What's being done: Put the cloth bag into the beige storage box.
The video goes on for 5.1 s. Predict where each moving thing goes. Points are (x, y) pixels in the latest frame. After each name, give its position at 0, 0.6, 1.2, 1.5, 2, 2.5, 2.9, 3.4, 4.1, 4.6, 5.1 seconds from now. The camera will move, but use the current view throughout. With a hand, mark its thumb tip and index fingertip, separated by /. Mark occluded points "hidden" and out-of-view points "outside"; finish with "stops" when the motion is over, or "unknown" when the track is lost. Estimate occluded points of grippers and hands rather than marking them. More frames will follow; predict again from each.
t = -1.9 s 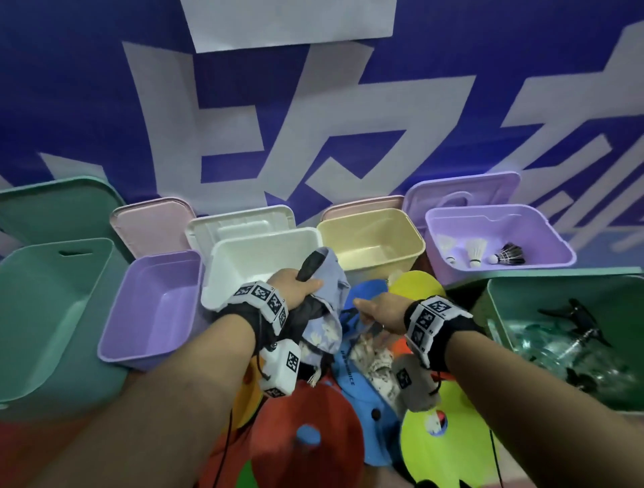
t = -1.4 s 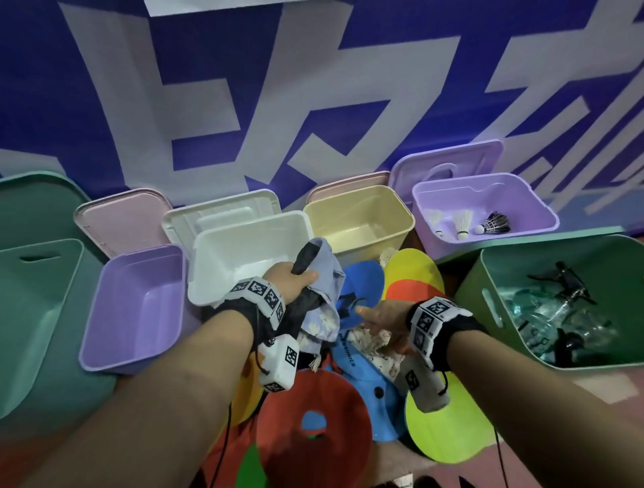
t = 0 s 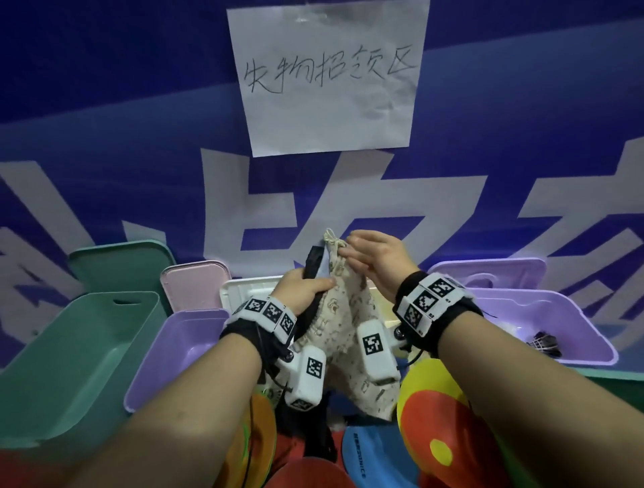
lavender and black cloth bags: (315, 272) (320, 264) (360, 240) (343, 248) (358, 251) (369, 247) (371, 243) (381, 224) (377, 266) (396, 310) (402, 321)
cream patterned cloth bag: (347, 322) (350, 322) (362, 295) (353, 297) (354, 295) (365, 291) (369, 287) (384, 267) (381, 290) (380, 322) (374, 327)
left hand: (339, 281)/(333, 282) (334, 230)/(338, 259) (338, 248)/(339, 263) (349, 258)/(348, 262) (357, 271)/(356, 268) (378, 262)/(371, 264) (372, 260)/(369, 259) (386, 245)/(387, 242) (370, 270)/(355, 269) (377, 291)/(362, 293) (359, 266)/(349, 268)
right hand: (349, 239)/(345, 237) (331, 284)/(336, 252) (369, 252)/(374, 277) (352, 263)/(348, 287) (368, 268)/(343, 283) (378, 263)/(358, 272) (376, 261)/(358, 265) (386, 243)/(374, 245) (379, 272)/(377, 280) (387, 298)/(389, 300) (385, 274)/(385, 280)

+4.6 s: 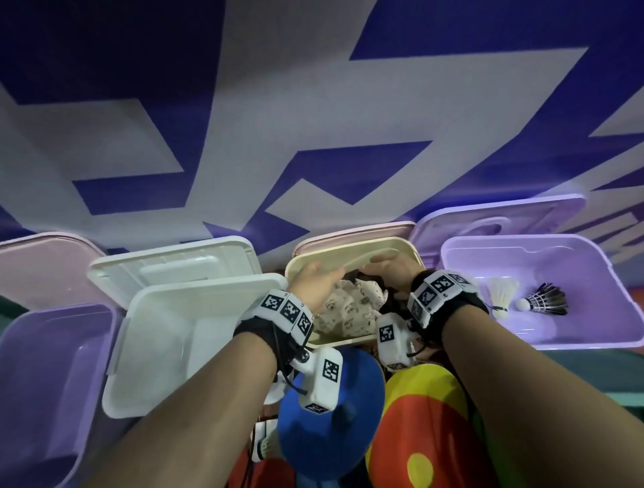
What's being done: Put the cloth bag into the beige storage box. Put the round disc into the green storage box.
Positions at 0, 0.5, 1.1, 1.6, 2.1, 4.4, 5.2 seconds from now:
blue cone disc: (332, 413) (332, 413) (332, 413) (332, 413) (333, 411) (389, 410) (412, 386)
yellow cone disc: (425, 382) (425, 382) (425, 382) (425, 382) (425, 382) (390, 368) (354, 379)
left hand: (342, 266)/(321, 260) (308, 262)/(293, 252) (243, 419)/(246, 412) (287, 439)/(291, 443) (267, 448)/(265, 451) (352, 439)/(344, 423) (338, 456)/(342, 449)
right hand: (358, 270)/(361, 272) (356, 272)/(355, 277) (334, 391)/(337, 405) (369, 427)/(391, 392) (387, 457)/(384, 480) outside (441, 483)/(460, 450)

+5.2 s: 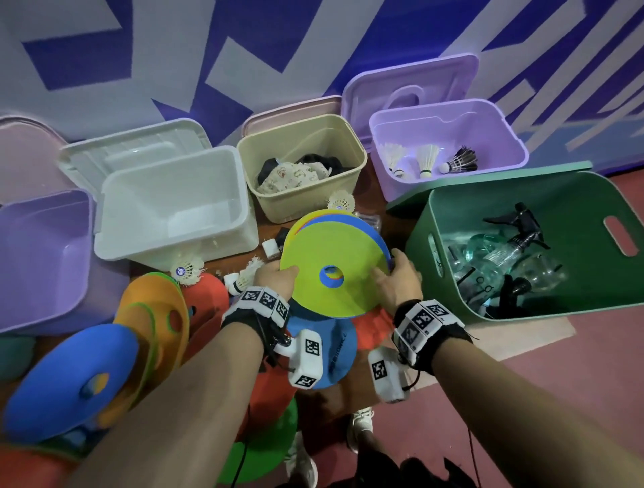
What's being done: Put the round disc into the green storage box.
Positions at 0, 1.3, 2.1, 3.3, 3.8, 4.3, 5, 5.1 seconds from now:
blue cone disc: (352, 223) (244, 343) hidden hidden hidden hidden hidden hidden
yellow cone disc: (304, 220) (244, 353) hidden hidden hidden hidden hidden hidden
lime green cone disc: (333, 270) (211, 289) outside outside (62, 380) (77, 389) (120, 365) (128, 372)
blue cone disc: (72, 380) (72, 380) (72, 380) outside hidden hidden hidden hidden
left hand: (295, 268)/(299, 267) (174, 303)/(163, 301) outside outside (13, 402)/(19, 397) (24, 412)/(27, 410) (83, 386)/(89, 374) (96, 386)/(95, 379)
right hand: (372, 269)/(388, 253) (243, 261)/(241, 256) outside outside (79, 349)/(99, 342) (90, 353)/(102, 348) (132, 328)/(148, 312) (144, 336)/(157, 323)

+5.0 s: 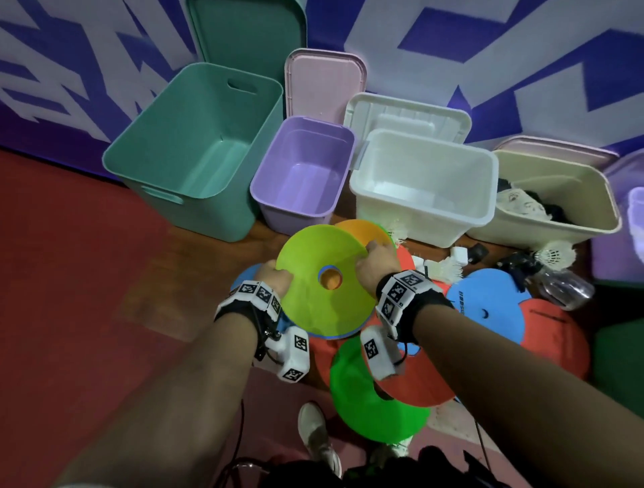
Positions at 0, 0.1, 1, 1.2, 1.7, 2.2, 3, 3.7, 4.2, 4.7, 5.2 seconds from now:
lime green cone disc: (327, 279) (327, 288) (356, 263) (362, 259) (400, 292) (410, 326) (426, 206) (343, 275) (332, 289) (328, 286) (323, 278)
orange cone discs: (364, 236) (364, 236) (390, 226) (393, 214) (397, 354) hidden hidden hidden hidden hidden hidden
red cone disc: (415, 367) (415, 367) (415, 367) (415, 367) (415, 367) (418, 391) (428, 285) (335, 337) (316, 345) (311, 342) hidden
bright green cone disc: (374, 397) (374, 397) (374, 397) (374, 397) (374, 397) (374, 397) (374, 397) (374, 397) (374, 397) (362, 388) (359, 332)
left hand: (292, 277)/(292, 270) (296, 282)/(296, 277) (325, 273)/(308, 257) (328, 258)/(300, 252) (374, 286)/(359, 285) (378, 320)/(366, 325) (394, 212)/(386, 207) (315, 264)/(307, 262) (309, 273)/(306, 272) (305, 268)/(302, 270) (303, 261)/(300, 262)
right hand: (360, 257)/(367, 252) (361, 269)/(365, 263) (396, 265)/(398, 257) (406, 259)/(403, 250) (449, 279)/(448, 271) (453, 308)/(454, 304) (460, 198)/(456, 195) (379, 276)/(387, 293) (366, 330)/(371, 347) (354, 357)/(369, 361) (358, 277)/(355, 298)

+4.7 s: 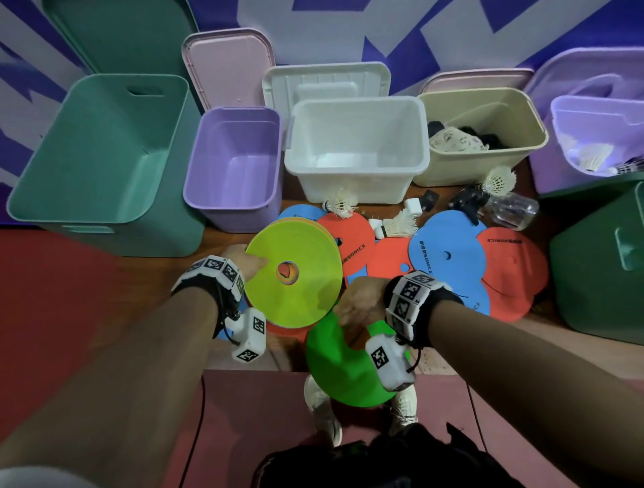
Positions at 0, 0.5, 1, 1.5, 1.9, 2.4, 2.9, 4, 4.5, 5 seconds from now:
lime green cone disc: (293, 272) (284, 266) (281, 263) (269, 242) (259, 218) (279, 138) hidden hidden hidden hidden
red cone disc: (292, 330) hidden hidden hidden hidden (343, 229) hidden (264, 171) (163, 152) hidden
bright green cone disc: (350, 357) (334, 306) (336, 283) (324, 224) (319, 214) (349, 160) (377, 139) (258, 111) (158, 102) (137, 156)
left hand: (264, 261)/(262, 264) (260, 255)/(257, 256) (258, 250)/(256, 251) (251, 237)/(252, 238) (273, 211)/(271, 222) (307, 161)/(303, 155) (350, 129)/(344, 124) (219, 97)/(217, 93) (106, 76)/(97, 77) (102, 133)/(100, 148)
right hand: (330, 332)/(344, 332) (312, 255)/(319, 276) (310, 286)/(314, 257) (338, 176)/(328, 185) (341, 160)/(322, 174) (415, 121)/(420, 104) (430, 104)/(428, 96) (282, 84)/(293, 74) (151, 66)/(181, 73) (118, 100)/(139, 118)

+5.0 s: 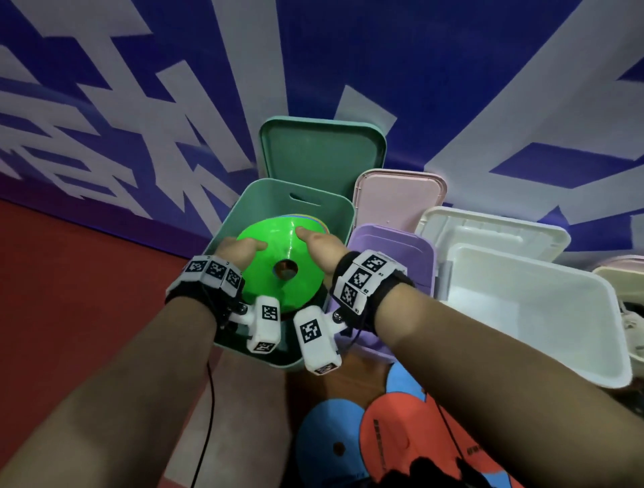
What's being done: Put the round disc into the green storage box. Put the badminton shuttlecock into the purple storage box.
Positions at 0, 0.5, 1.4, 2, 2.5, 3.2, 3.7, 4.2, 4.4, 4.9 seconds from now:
bright green cone disc: (283, 264) (297, 271) stops
left hand: (265, 243)/(254, 250) (275, 236)/(268, 235) outside outside/(641, 392) (642, 402)/(621, 406) outside outside outside outside (603, 378)/(615, 397)
right hand: (301, 230)/(305, 240) (309, 231)/(301, 237) outside outside outside outside outside outside outside outside

